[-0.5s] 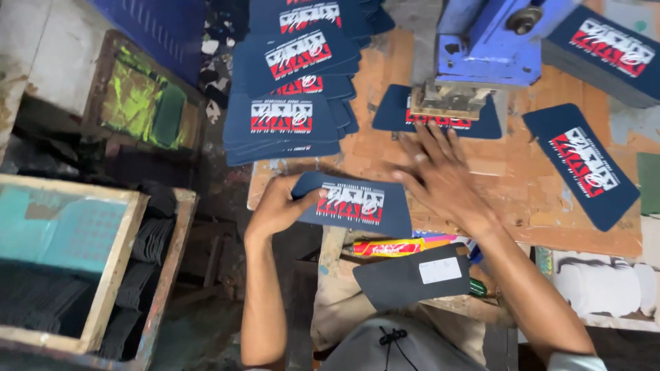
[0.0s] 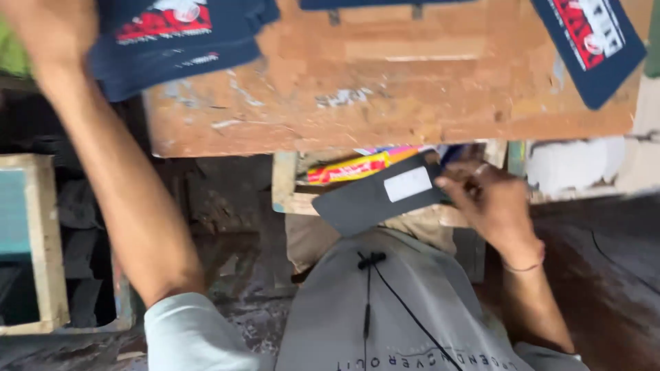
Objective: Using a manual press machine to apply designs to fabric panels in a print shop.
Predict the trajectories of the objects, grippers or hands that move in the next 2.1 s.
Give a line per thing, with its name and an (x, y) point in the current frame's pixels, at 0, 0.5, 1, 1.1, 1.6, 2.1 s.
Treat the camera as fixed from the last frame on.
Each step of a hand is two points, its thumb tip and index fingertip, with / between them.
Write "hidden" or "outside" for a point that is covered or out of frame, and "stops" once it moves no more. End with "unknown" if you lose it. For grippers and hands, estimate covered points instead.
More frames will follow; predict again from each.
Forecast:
navy fabric panel with red and white logo: (285, 88) outside stops
dark gray panel with white label: (379, 196) (462, 216) (598, 4) (601, 4) (613, 10) (614, 4)
navy fabric panel with red and white logo: (384, 3) (384, 3) (384, 3) (384, 3) (408, 8) (334, 126)
right hand: (442, 181)/(453, 168) (526, 205)/(532, 195) (647, 27)/(648, 16) (648, 29)/(650, 14) (655, 37)/(653, 24) (658, 31)/(658, 16)

